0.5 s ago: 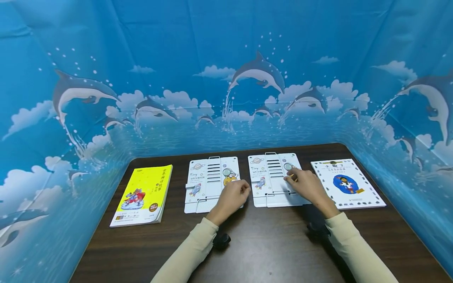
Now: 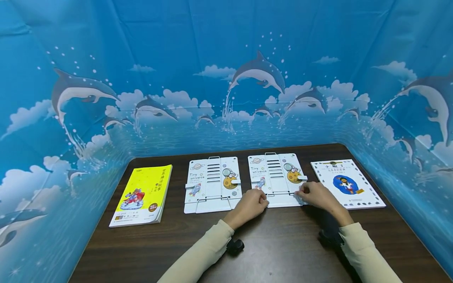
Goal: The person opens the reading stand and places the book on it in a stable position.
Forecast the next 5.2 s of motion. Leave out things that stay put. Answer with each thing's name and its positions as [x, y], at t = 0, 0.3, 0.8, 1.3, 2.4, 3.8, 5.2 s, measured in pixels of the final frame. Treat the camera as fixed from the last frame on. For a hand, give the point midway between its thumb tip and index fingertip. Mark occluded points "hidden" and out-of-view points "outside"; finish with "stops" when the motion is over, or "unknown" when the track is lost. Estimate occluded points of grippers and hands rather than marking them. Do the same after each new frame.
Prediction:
white space-themed reading stand: [277, 180] [277, 180] [277, 179] [277, 180] [277, 180] [277, 177] [282, 169]
left hand: [261, 201] [263, 205] [263, 206] [263, 206] [264, 205] [248, 168] [250, 161]
right hand: [293, 196] [294, 202] [295, 203] [295, 203] [296, 203] [298, 168] [306, 168]

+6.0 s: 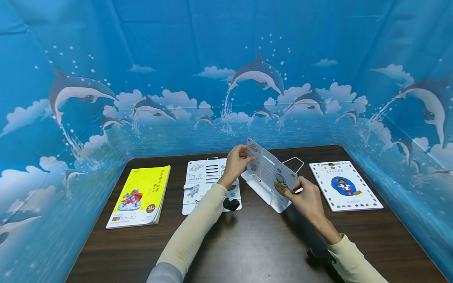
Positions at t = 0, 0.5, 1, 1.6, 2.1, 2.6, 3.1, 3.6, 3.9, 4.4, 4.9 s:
white space-themed reading stand: [270, 173] [257, 175] [257, 173] [256, 172] [258, 171] [258, 170] [263, 166] [267, 161] [270, 159] stops
left hand: [247, 153] [244, 146] [247, 154] [252, 180] [255, 181] [253, 181] [249, 175] [242, 160] [243, 153] stops
right hand: [286, 190] [258, 194] [252, 192] [253, 193] [262, 151] [249, 138] [265, 136] [283, 137] [291, 141] [297, 146] [279, 204]

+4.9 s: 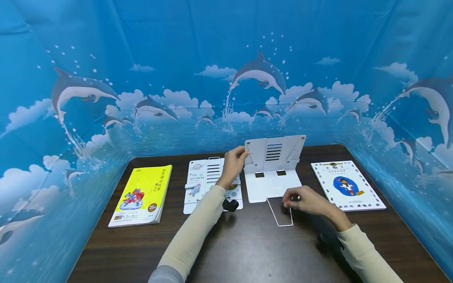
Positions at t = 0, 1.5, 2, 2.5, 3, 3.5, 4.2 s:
left hand: [245, 150] [245, 151] [245, 151] [246, 155] [246, 164] stops
right hand: [280, 204] [281, 201] [279, 184] [278, 185] [278, 185] [278, 185] [306, 158]

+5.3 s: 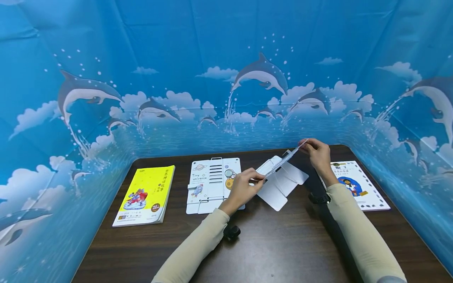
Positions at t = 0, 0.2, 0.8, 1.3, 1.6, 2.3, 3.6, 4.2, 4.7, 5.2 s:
white space-themed reading stand: [282, 167] [282, 166] [282, 168] [281, 170] [281, 169] [282, 171] [281, 170] [279, 169] [278, 161] [276, 158]
left hand: [260, 179] [266, 184] [287, 192] [295, 195] [290, 191] [263, 161] [260, 150] [249, 156] [246, 157] [245, 156]
right hand: [297, 142] [292, 139] [274, 139] [264, 142] [267, 141] [296, 159] [292, 190] [302, 178] [300, 157] [298, 152]

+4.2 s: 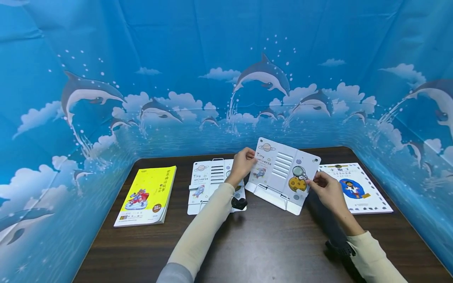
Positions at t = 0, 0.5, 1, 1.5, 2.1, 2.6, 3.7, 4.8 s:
white space-themed reading stand: [281, 171] [279, 163] stops
white book with blue circle: [352, 188] [352, 188] [352, 188] [352, 188] [352, 188] [352, 188] [335, 201] [333, 190]
left hand: [251, 157] [248, 158] [247, 157] [246, 157] [273, 171] [300, 191] [305, 201] [303, 195]
right hand: [304, 180] [302, 159] [299, 153] [299, 153] [330, 167] [359, 187] [348, 205] [350, 192]

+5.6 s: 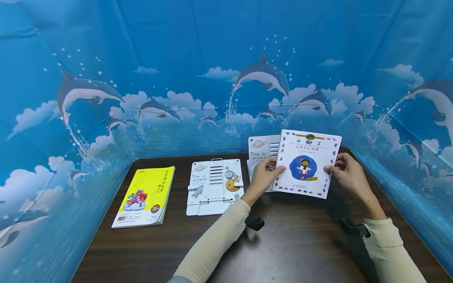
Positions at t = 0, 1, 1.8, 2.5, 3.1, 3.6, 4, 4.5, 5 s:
white book with blue circle: [304, 164] [285, 144] [280, 149] [278, 158] stops
left hand: [278, 164] [259, 146] [256, 151] [252, 157] [248, 157] [221, 168] [197, 195] [195, 211] [195, 211]
right hand: [325, 163] [305, 137] [297, 141] [296, 151] [299, 151] [264, 175] [234, 201] [227, 210] [228, 211]

